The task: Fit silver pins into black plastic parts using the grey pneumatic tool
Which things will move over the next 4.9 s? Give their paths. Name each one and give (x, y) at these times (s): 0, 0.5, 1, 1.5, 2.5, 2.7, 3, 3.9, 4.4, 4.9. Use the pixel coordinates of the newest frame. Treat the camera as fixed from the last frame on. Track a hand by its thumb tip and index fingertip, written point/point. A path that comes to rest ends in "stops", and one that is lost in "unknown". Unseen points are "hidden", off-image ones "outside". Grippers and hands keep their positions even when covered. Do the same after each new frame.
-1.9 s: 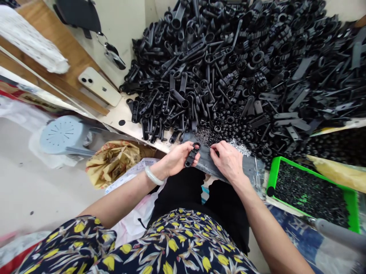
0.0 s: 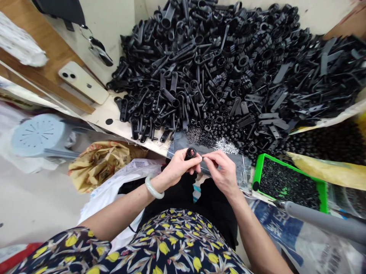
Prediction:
black plastic ring-ended part: (191, 158) (191, 157) (192, 155) (194, 155) (196, 165) (198, 168) (197, 169) (196, 165) stops
left hand: (206, 158)/(200, 160) (206, 157)/(202, 160) (208, 155)/(203, 158) (210, 155)/(204, 158) (211, 158)/(207, 163) (205, 167)/(206, 165) (203, 174)/(202, 164) (200, 173)/(198, 166) (200, 171)/(197, 165) (200, 174)/(196, 164)
right hand: (206, 159)/(202, 159) (208, 158)/(204, 158) (208, 154)/(206, 156) (210, 156)/(207, 157) (212, 161)/(211, 158) (212, 164)/(210, 162) (206, 168)/(203, 165) (202, 170)/(200, 168) (201, 166)/(204, 169) (205, 169)/(199, 171)

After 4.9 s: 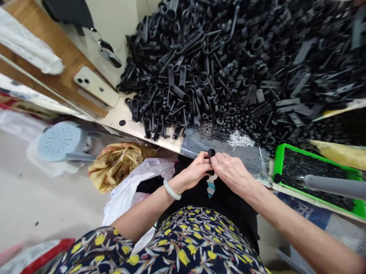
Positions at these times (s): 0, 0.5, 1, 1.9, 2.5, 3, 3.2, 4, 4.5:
black plastic ring-ended part: (211, 160) (214, 162) (221, 160) (226, 158) (221, 156) (227, 158) (225, 156) (227, 156) (220, 155)
flat black plastic cover: hidden hidden (296, 102) (227, 166) (222, 165) (227, 162) (225, 161) (227, 162) (223, 160)
left hand: (218, 168)/(213, 159) (220, 164)/(215, 156) (228, 157)/(225, 155) (227, 154)/(226, 155) (225, 152)/(222, 154) (229, 158)/(230, 149) (226, 158)/(228, 151) (232, 157)/(232, 156) (226, 156)/(225, 153)
right hand: (222, 163)/(216, 165) (235, 154)/(230, 154) (276, 121)/(288, 107) (229, 172)/(228, 163) (223, 175)/(219, 160) (223, 166)/(220, 166) (224, 166)/(221, 167) (235, 164)/(238, 149) (215, 167)/(210, 164)

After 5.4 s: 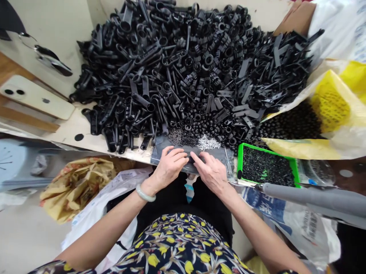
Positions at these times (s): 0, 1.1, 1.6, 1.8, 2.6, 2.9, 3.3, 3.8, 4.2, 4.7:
black plastic ring-ended part: (189, 158) (197, 160) (201, 163) (202, 163) (204, 162) (204, 162) (202, 162) (204, 162) (202, 163) (201, 162)
flat black plastic cover: (189, 159) (197, 160) hidden hidden hidden hidden hidden hidden hidden hidden
left hand: (184, 161)/(190, 162) (200, 146)/(202, 142) (201, 163)/(204, 161) (203, 164)/(204, 162) (205, 162)/(202, 163) (205, 162)/(202, 164) (202, 162)/(203, 161) (202, 162)/(205, 162) (203, 163)/(203, 161) (203, 163)/(201, 162)
right hand: (196, 163)/(192, 153) (209, 154)/(206, 154) (204, 153)/(203, 156) (205, 155)/(203, 157) (208, 160)/(207, 159) (208, 160)/(208, 159) (210, 159)/(210, 158) (209, 160)/(209, 159) (209, 162)/(208, 161) (205, 163)/(203, 161)

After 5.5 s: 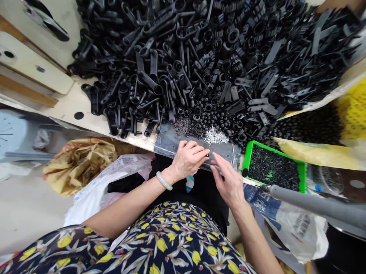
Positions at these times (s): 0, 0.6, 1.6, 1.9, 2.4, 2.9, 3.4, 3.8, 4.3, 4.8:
grey pneumatic tool: (317, 206) hidden (268, 158) (260, 155) (248, 151) (280, 176) (327, 212) stops
left hand: (209, 157)/(209, 151) (208, 157)/(212, 153) (209, 157)/(211, 154) (208, 157)/(210, 154) (208, 157)/(207, 155) (137, 187)/(141, 180) (164, 137)/(162, 131) (178, 137)/(177, 138) (179, 140)/(178, 143) (185, 140)/(186, 142)

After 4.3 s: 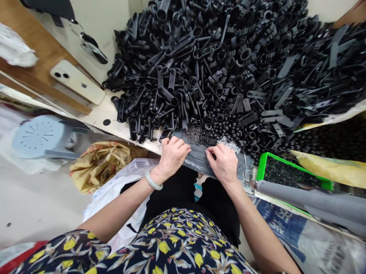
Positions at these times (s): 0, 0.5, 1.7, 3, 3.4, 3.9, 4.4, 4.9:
black plastic lever part: hidden hidden hidden (180, 134) (200, 160) (165, 95) hidden hidden
black plastic ring-ended part: hidden hidden hidden hidden hidden hidden (156, 116) (201, 159)
small metal spring pin: hidden (201, 147) (206, 160) (202, 154) (206, 156) (209, 159) (207, 158) (213, 160)
left hand: (190, 148)/(189, 150) (196, 148)/(197, 150) (207, 162)/(205, 163) (180, 141)/(174, 141) (196, 169)/(190, 166) (173, 101)/(173, 92) (162, 113)/(161, 116) (200, 162)/(198, 159)
right hand: (209, 150)/(209, 153) (204, 151)/(203, 150) (208, 165)/(205, 160) (205, 158)/(203, 155) (209, 160)/(207, 157) (210, 162)/(209, 159) (210, 162)/(208, 160) (216, 163)/(215, 161)

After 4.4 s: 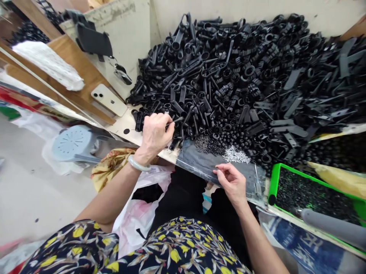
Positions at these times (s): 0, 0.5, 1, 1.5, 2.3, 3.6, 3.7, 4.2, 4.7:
black plastic ring-ended part: (169, 126) (209, 168) (215, 174) (209, 173) (209, 175) (209, 169) (210, 168) (205, 164) (199, 168)
small metal spring pin: (216, 167) (221, 169) (222, 172) (215, 178) hidden hidden hidden hidden hidden
small metal spring pin: hidden hidden hidden hidden hidden hidden hidden (222, 166) (213, 170)
left hand: (174, 124)/(173, 127) (207, 170)/(206, 168) (217, 175)/(215, 170) (218, 180)/(215, 171) (214, 182)/(214, 168) (209, 170)/(208, 172) (211, 169)/(208, 171) (214, 165)/(211, 170) (213, 171)/(209, 175)
right hand: (218, 171)/(217, 169) (224, 172)/(223, 171) (223, 175)/(222, 174) (219, 182)/(217, 180) (215, 181)/(212, 177) (215, 157)/(217, 160) (215, 157)/(217, 160) (226, 168)/(221, 168) (217, 173)/(212, 173)

